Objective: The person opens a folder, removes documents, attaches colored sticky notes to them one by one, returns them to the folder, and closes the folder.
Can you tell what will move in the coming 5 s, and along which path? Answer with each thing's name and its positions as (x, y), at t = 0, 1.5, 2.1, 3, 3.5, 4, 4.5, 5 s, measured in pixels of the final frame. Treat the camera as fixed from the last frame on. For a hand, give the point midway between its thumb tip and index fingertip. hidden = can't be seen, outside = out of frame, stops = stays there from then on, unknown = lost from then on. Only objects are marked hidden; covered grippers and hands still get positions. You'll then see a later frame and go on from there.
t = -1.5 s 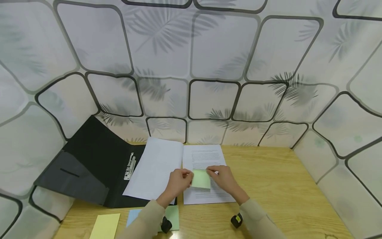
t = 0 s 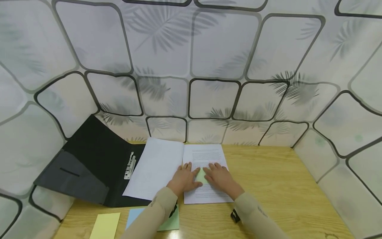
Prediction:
white printed document: (205, 167) (195, 171) (194, 171) (195, 171) (195, 170) (201, 171) (204, 172) (206, 170)
left hand: (201, 175) (135, 175) (128, 181) (136, 183) (142, 169) (175, 161) (198, 169) (195, 168)
right hand: (205, 172) (210, 172) (210, 172) (210, 172) (210, 172) (208, 155) (204, 148) (220, 155)

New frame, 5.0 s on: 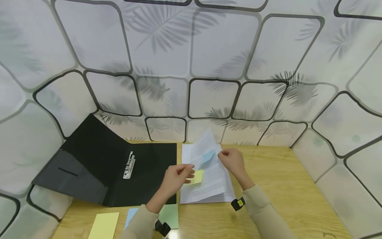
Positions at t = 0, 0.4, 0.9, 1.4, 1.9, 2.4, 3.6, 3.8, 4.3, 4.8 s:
left hand: (194, 167) (182, 173) (183, 175) (185, 173) (186, 171) (182, 169) (152, 174) (129, 181) (84, 199) (71, 193)
right hand: (219, 155) (225, 163) (226, 167) (226, 167) (226, 168) (225, 169) (220, 168) (219, 166) (216, 164) (215, 164)

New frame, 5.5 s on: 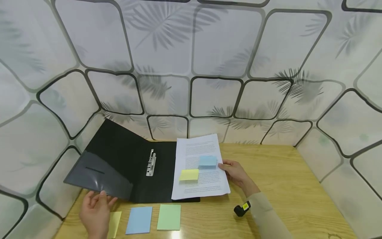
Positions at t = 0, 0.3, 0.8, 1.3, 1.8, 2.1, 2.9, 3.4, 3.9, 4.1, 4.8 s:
black clip folder: (140, 168) (152, 168) (162, 168) stops
left hand: (103, 190) (120, 191) (132, 190) (132, 190) (131, 190) (131, 190) (132, 190) (117, 191) (129, 169) (155, 162) (173, 155)
right hand: (217, 163) (216, 164) (217, 164) (216, 166) (214, 165) (213, 167) (218, 167) (215, 168) (214, 170) stops

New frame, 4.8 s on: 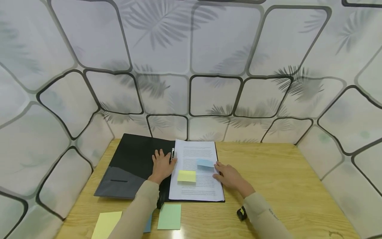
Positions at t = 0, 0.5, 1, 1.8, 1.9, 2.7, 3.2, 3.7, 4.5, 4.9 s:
left hand: (173, 155) (173, 156) (171, 163) (171, 166) (171, 167) (170, 177) (146, 167) (111, 167) (129, 145) (153, 142)

